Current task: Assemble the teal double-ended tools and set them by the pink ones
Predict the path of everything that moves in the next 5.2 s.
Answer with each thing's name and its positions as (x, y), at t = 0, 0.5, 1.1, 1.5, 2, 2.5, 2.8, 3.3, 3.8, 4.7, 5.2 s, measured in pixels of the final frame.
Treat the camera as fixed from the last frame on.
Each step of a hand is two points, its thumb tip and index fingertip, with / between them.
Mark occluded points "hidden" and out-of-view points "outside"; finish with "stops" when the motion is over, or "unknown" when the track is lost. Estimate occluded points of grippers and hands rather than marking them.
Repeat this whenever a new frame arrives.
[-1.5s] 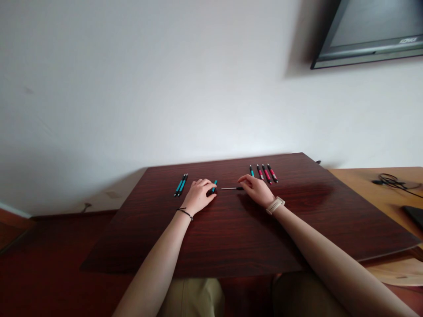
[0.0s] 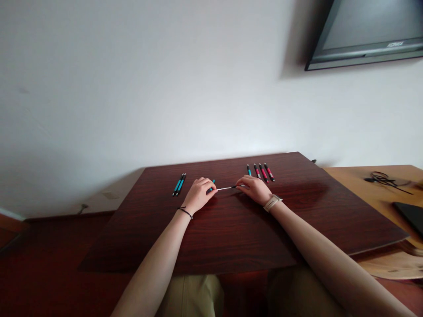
left hand: (216, 190)/(215, 192) (212, 185)/(210, 188) (217, 186)/(215, 189) (221, 188)/(219, 192) (221, 189)/(218, 194) (223, 192)/(220, 196) (226, 193)/(220, 196) (228, 190)/(224, 191) (232, 195)/(230, 195) (215, 181)/(215, 182) (200, 174)/(203, 173)
right hand: (237, 186)/(237, 186) (243, 185)/(243, 185) (240, 186)/(238, 184) (237, 183)/(234, 183) (236, 183)/(233, 184) (233, 187)/(227, 186) (234, 186)/(228, 184) (234, 188)/(229, 182) (226, 199)/(221, 178) (248, 178)/(244, 178) (248, 174)/(243, 170)

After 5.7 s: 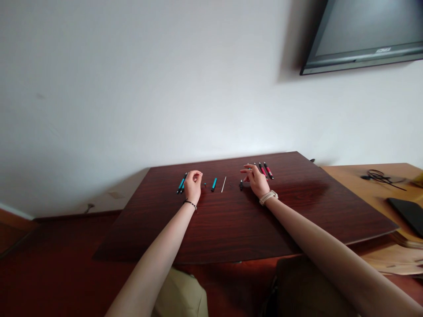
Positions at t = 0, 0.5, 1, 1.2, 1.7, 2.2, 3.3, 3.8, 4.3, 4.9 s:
black pen grip section: (241, 186) (241, 186) (241, 186) (241, 184) (241, 181) (241, 181) (227, 183) (223, 194) stops
left hand: (201, 174)/(201, 174) (200, 174)/(202, 175) (194, 182)/(196, 178) (196, 184)/(199, 181) (197, 185)/(200, 183) (198, 185)/(200, 183) (215, 181)/(214, 177) (221, 193)/(221, 193) (223, 191)/(221, 198) (223, 187)/(221, 199)
right hand: (247, 171)/(244, 167) (248, 171)/(242, 167) (238, 176)/(238, 177) (238, 179)/(236, 177) (238, 182)/(236, 179) (239, 181)/(236, 178) (229, 189)/(227, 175) (225, 197)/(221, 196) (224, 200)/(223, 198) (222, 198)/(219, 195)

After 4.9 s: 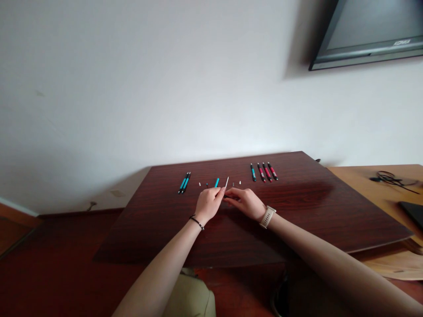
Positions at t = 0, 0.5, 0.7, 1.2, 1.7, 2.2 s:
black pen grip section: (226, 197) (235, 187) (247, 178) (254, 174) (249, 177) (249, 181)
left hand: (225, 189)/(223, 201) (198, 178)/(197, 187) (191, 182)/(191, 182) (192, 184)/(193, 184) stops
right hand: (225, 200)/(222, 197) (235, 191)/(233, 185) (244, 180)/(242, 176) (252, 179)/(251, 170) (249, 182)/(248, 172) (249, 186)/(248, 178)

